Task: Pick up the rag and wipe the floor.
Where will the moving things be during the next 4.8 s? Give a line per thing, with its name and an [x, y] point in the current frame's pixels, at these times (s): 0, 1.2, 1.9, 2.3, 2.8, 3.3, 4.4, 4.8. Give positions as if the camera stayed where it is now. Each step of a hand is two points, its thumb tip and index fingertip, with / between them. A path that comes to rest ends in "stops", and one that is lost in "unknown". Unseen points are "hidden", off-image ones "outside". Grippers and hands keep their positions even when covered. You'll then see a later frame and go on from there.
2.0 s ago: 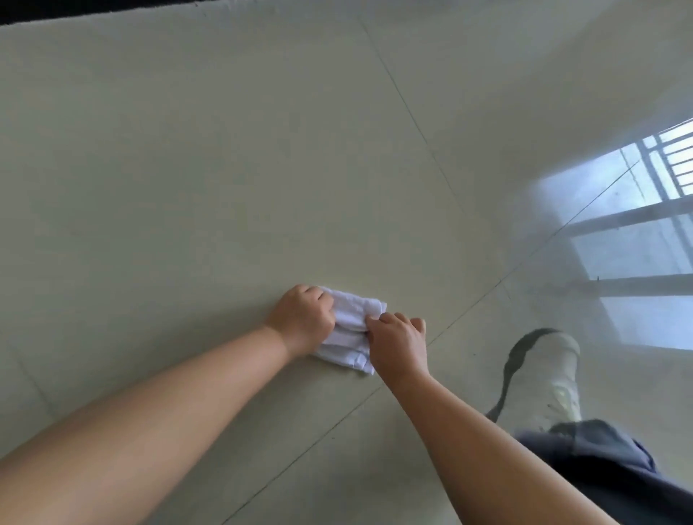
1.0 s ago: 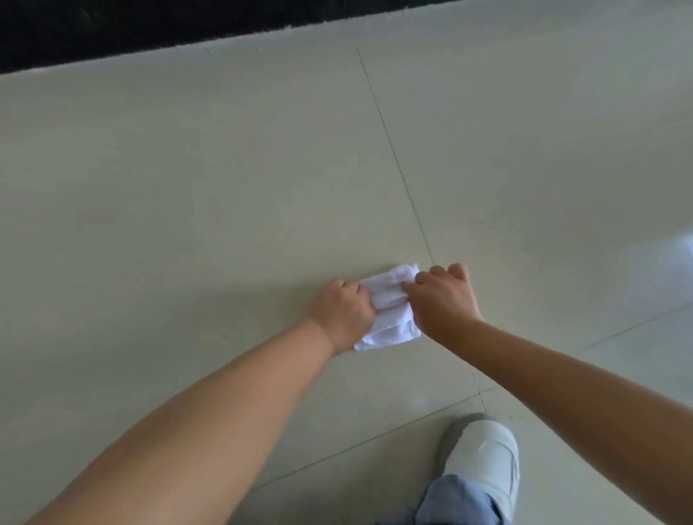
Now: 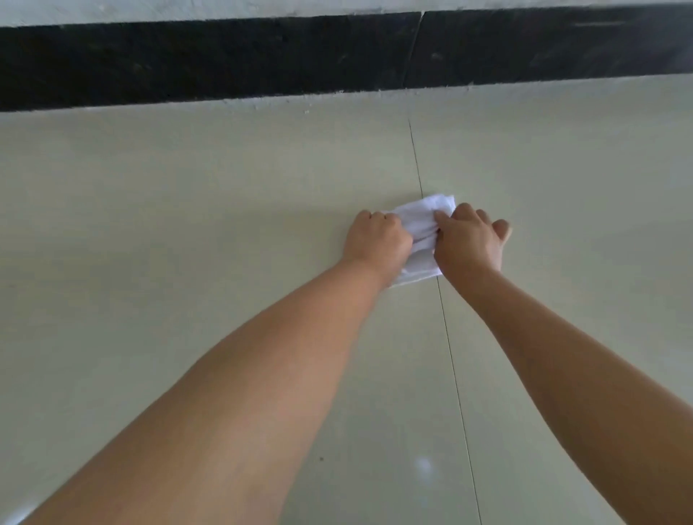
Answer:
folded white rag: [420, 239] [176, 294] [381, 459] [401, 438] [412, 478] [419, 471] [608, 399] [518, 256]
left hand: [390, 238]/[395, 235] [124, 291]/[137, 282] [315, 489]/[304, 514] [363, 422]/[368, 405] [373, 456]/[380, 430] [385, 440]/[386, 425] [566, 409]/[552, 423] [492, 264]/[481, 259]
right hand: [453, 220]/[441, 211] [217, 277]/[204, 265] [455, 490]/[427, 460] [450, 489]/[436, 466] [469, 524]/[451, 502] outside/[457, 508] [635, 409]/[609, 394] [542, 257]/[522, 226]

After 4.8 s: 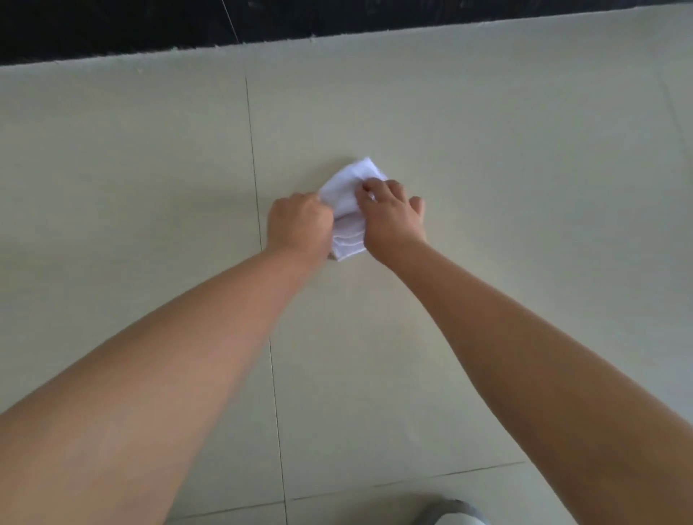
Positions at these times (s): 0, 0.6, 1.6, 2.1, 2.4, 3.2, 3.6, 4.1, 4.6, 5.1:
folded white rag: [349, 209] [435, 241] [403, 134] [270, 173] [370, 204] [311, 386] [295, 295] [170, 432] [378, 404] [377, 411]
left hand: [314, 217]/[316, 213] [391, 254]/[381, 269] [371, 179]/[363, 193] [232, 202]/[233, 197] [325, 214]/[320, 231] [257, 395]/[258, 401] [244, 299]/[248, 304] [99, 437]/[102, 446] [344, 407]/[354, 388] [348, 392]/[355, 379]
right hand: [370, 208]/[357, 179] [451, 254]/[450, 231] [423, 140]/[411, 108] [293, 177]/[275, 138] [391, 216]/[389, 197] [337, 405]/[346, 385] [322, 304]/[314, 259] [241, 462]/[214, 445] [402, 421]/[394, 380] [398, 422]/[392, 399]

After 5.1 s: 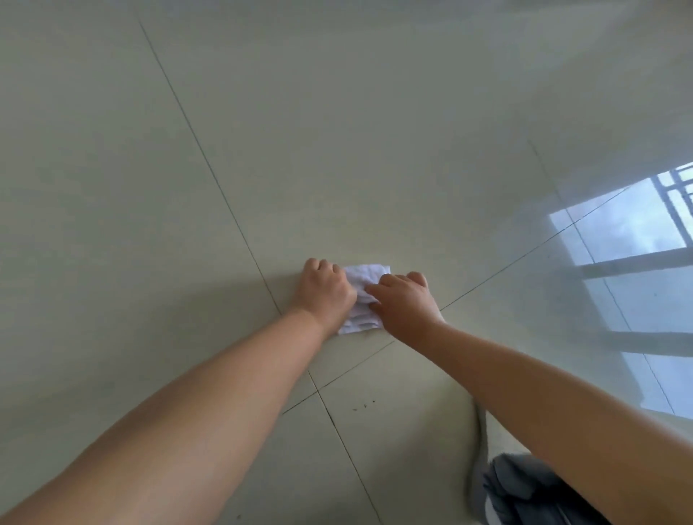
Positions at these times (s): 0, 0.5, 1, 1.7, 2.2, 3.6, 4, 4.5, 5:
folded white rag: [362, 297] [463, 241] [362, 214] [341, 149] [429, 166] [435, 129] [349, 171] [428, 76] [407, 116]
left hand: [336, 286]/[335, 281] [447, 279]/[440, 267] [335, 217]/[318, 229] [317, 145]/[300, 159] [415, 161]/[407, 161] [422, 122]/[412, 128] [343, 196]/[330, 212] [418, 81]/[400, 71] [382, 134]/[370, 137]
right hand: [380, 297]/[368, 287] [486, 274]/[471, 255] [404, 232]/[384, 236] [363, 157]/[348, 136] [435, 160]/[426, 155] [447, 128]/[434, 104] [374, 171]/[354, 159] [442, 68]/[429, 50] [439, 134]/[417, 126]

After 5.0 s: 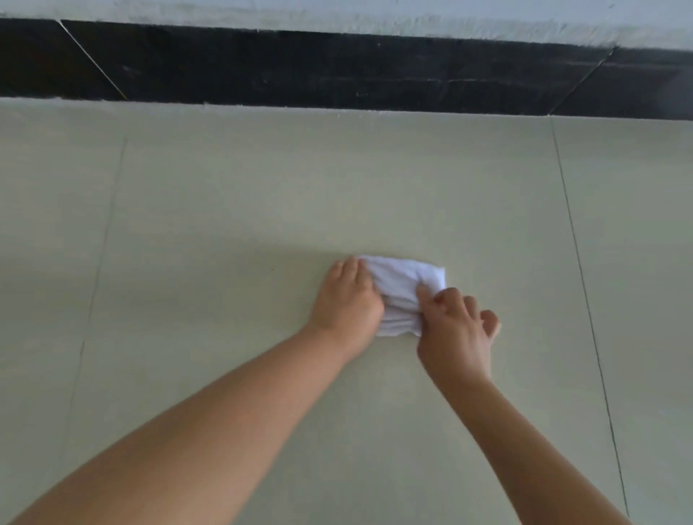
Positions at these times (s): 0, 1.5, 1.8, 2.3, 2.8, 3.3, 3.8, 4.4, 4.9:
folded white rag: [400, 296] [210, 397] [373, 415] [528, 507] [559, 452] [545, 354] [675, 299] [690, 284] [492, 273]
left hand: [348, 309]/[337, 304] [158, 412]/[163, 400] [330, 443]/[333, 431] [484, 491]/[480, 472] [540, 439]/[526, 420] [509, 396]/[502, 378] [671, 310]/[639, 306] [665, 293]/[642, 300] [463, 315]/[458, 311]
right hand: [434, 340]/[418, 309] [258, 401]/[241, 366] [423, 439]/[394, 386] outside/[555, 501] outside/[587, 480] [588, 375]/[556, 337] outside/[681, 285] outside/[685, 278] [527, 274]/[496, 244]

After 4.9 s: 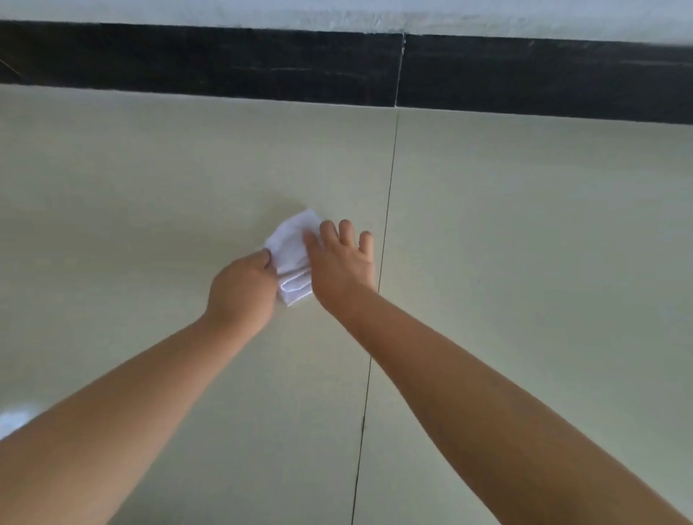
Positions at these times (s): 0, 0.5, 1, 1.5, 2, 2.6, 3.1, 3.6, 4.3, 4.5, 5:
folded white rag: [296, 255] [431, 189] [296, 315] [551, 317] [470, 480] [569, 505] [591, 234] [452, 278] outside [666, 242] outside
left hand: [252, 290]/[258, 287] [403, 194]/[408, 193] [256, 330]/[256, 327] [509, 318]/[499, 311] [412, 456]/[391, 459] [516, 489]/[485, 491] [575, 238]/[561, 237] [429, 316]/[416, 294] outside [648, 251]/[626, 235] outside
right hand: [327, 260]/[309, 228] [458, 202]/[442, 164] [339, 338]/[319, 293] [580, 327]/[566, 289] outside/[506, 488] outside [622, 244]/[606, 204] [473, 276]/[451, 246] outside outside/[681, 213] outside

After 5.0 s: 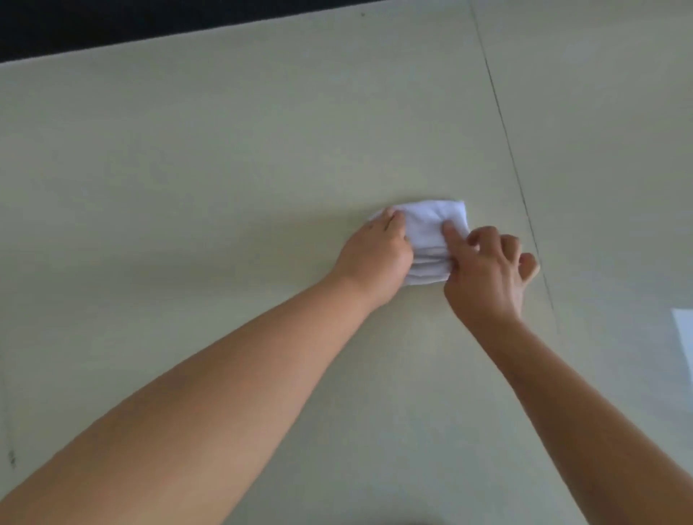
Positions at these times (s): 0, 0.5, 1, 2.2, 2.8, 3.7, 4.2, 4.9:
folded white rag: [427, 240] [291, 226] [498, 400] [404, 411] [170, 508] hidden hidden hidden
left hand: [393, 240]/[387, 231] [250, 246]/[255, 227] [442, 441]/[424, 434] [336, 428]/[327, 429] [89, 482]/[107, 471] unknown
right hand: [466, 267]/[442, 227] [319, 228]/[303, 188] [538, 428]/[514, 384] [454, 453]/[435, 408] outside unknown

